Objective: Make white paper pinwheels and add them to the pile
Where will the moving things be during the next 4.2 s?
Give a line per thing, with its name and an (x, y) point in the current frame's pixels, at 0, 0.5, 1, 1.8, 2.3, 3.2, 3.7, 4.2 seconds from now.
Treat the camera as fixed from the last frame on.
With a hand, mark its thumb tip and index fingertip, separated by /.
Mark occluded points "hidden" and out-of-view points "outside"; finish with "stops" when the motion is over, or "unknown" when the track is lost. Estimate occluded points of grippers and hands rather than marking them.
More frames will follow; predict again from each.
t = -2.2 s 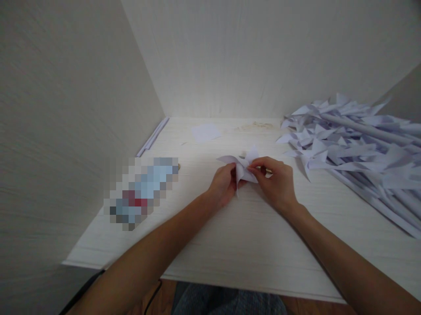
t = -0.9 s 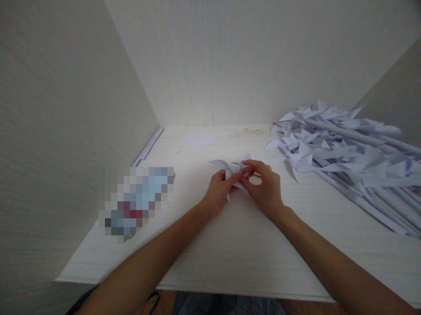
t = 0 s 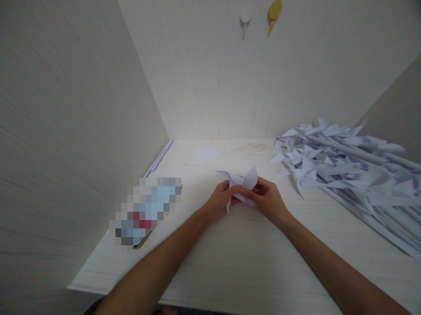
white paper pinwheel head: (239, 186) (241, 187) (244, 190) (252, 180) (262, 179) (273, 173) (272, 173) (263, 169)
rolled white paper stick: (160, 158) (160, 158) (160, 158) (169, 147) (203, 150) (234, 208) (234, 212) (234, 213)
left hand: (246, 186)/(245, 184) (243, 182)/(248, 182) (245, 178)/(245, 184) (174, 148)/(167, 152) (201, 148)/(206, 146) (246, 185)/(244, 173) (247, 189)/(251, 178) (248, 191)/(251, 180)
right hand: (239, 191)/(240, 184) (238, 194)/(238, 187) (237, 197)/(236, 194) (247, 186)/(244, 181) (262, 184)/(257, 179) (271, 179)/(270, 173) (269, 180)/(269, 174) (266, 179)/(265, 172)

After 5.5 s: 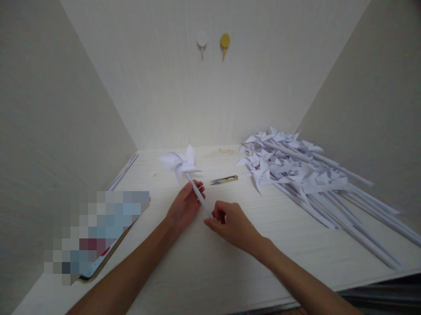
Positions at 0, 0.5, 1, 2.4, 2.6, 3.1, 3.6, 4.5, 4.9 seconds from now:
white paper pinwheel head: (182, 164) (253, 109) hidden hidden hidden hidden hidden hidden hidden
rolled white paper stick: (201, 198) (275, 149) hidden hidden hidden hidden hidden hidden hidden
square white paper sheet: (178, 162) (178, 162) (178, 162) (206, 180) (209, 200) (209, 188) (212, 182) (202, 199) (218, 216)
left hand: (195, 182)/(196, 184) (204, 189)/(210, 186) (205, 191)/(209, 189) (191, 172)/(187, 181) (197, 189)/(191, 199) (198, 201)/(199, 193) (197, 189)/(196, 191) (209, 197)/(208, 196) (224, 224)/(224, 212)
right hand: (207, 220)/(218, 222) (276, 168)/(282, 163) unknown

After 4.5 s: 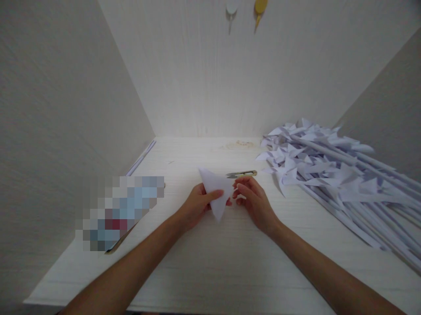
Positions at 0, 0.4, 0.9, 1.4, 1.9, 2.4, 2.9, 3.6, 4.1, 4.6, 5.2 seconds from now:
square white paper sheet: (217, 192) (235, 212) (239, 210) (236, 209) (238, 211) (234, 192) (225, 190) (222, 189) (215, 189) (210, 187) (204, 191)
left hand: (225, 191)/(224, 189) (241, 221)/(240, 208) (245, 227)/(243, 216) (239, 220)/(241, 212) (248, 226)/(246, 217) (222, 189)/(221, 184) (207, 176)/(209, 172) (203, 172)/(208, 170) (196, 169)/(202, 169) (193, 166)/(198, 167) (190, 165)/(193, 174)
right hand: (235, 185)/(236, 186) (234, 186)/(234, 192) (238, 189)/(233, 191) (238, 187)/(231, 193) (239, 188)/(230, 191) (253, 173)/(251, 178) (242, 180)/(242, 185) (241, 181)/(241, 184) (237, 185)/(239, 185) (234, 187)/(234, 186) (229, 197)/(236, 206)

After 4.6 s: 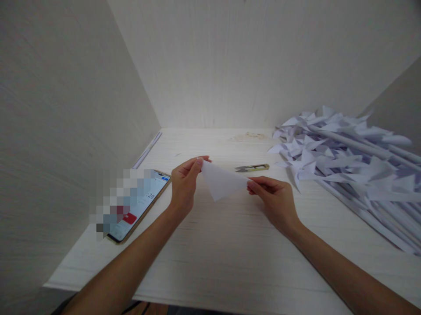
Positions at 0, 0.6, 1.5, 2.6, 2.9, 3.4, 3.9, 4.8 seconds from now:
square white paper sheet: (221, 182) (214, 185) (229, 211) (227, 208) (219, 195) (220, 206) (229, 197) (233, 196)
left hand: (202, 159)/(208, 160) (199, 158)/(202, 167) (218, 171)/(220, 181) (227, 173)/(222, 190) (212, 163)/(209, 179) (224, 170)/(218, 184) (230, 175)/(233, 187) (236, 180)/(238, 187)
right hand: (246, 182)/(245, 181) (241, 193)/(248, 202) (230, 195)/(235, 207) (232, 193)/(241, 209) (235, 192)/(249, 208) (239, 198)/(229, 191) (235, 192)/(244, 201) (239, 186)/(246, 196)

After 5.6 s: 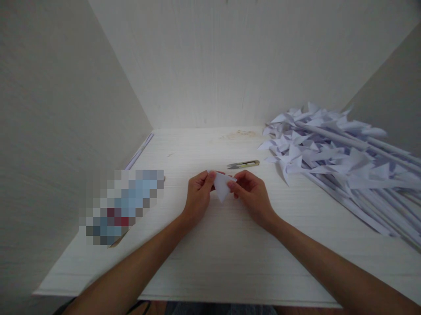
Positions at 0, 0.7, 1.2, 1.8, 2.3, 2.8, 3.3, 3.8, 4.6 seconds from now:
square white paper sheet: (222, 185) (223, 187) (222, 187) (219, 182) (218, 179) (203, 179) stops
small metal thread snips: (243, 164) (243, 164) (243, 164) (243, 164) (243, 164) (242, 165) (241, 163) (234, 175) (225, 181)
left hand: (217, 169)/(225, 174) (218, 170)/(223, 179) (215, 169)/(222, 178) (209, 167)/(215, 174) (216, 169)/(222, 176) (209, 166)/(212, 172) (215, 168)/(215, 174) (216, 170)/(216, 181) (219, 173)/(218, 174)
right hand: (226, 182)/(234, 183) (228, 180)/(237, 191) (220, 186)/(229, 205) (219, 194)/(228, 208) (218, 197)/(225, 209) (243, 166)/(244, 160) (243, 167)/(246, 165) (238, 176)/(234, 190) (228, 184)/(227, 199)

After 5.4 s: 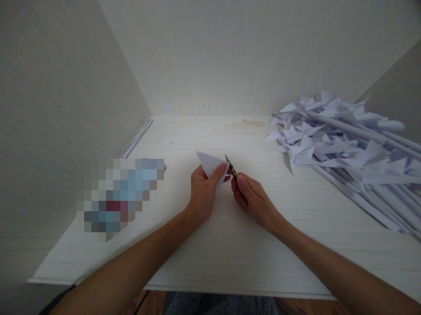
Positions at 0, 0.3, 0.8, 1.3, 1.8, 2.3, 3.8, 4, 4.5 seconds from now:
square white paper sheet: (214, 168) (213, 168) (214, 168) (215, 169) (210, 167) (210, 166) (229, 170) (223, 167) (218, 168)
small metal thread snips: (234, 172) (233, 172) (234, 173) (234, 174) (243, 164) (238, 144) stops
left hand: (228, 163)/(226, 165) (228, 163)/(225, 165) (229, 164)/(226, 165) (230, 165)/(227, 167) (226, 162)/(225, 164) (223, 169)/(222, 162) (228, 164)/(234, 161) (220, 155)/(229, 158) (218, 152)/(229, 162)
right hand: (236, 175)/(236, 194) (237, 175)/(235, 194) (236, 175)/(238, 196) (237, 175)/(240, 197) (245, 166)/(237, 180) (239, 144)/(237, 146) (242, 164)/(236, 157) (244, 169)/(236, 168) (225, 180)/(221, 184)

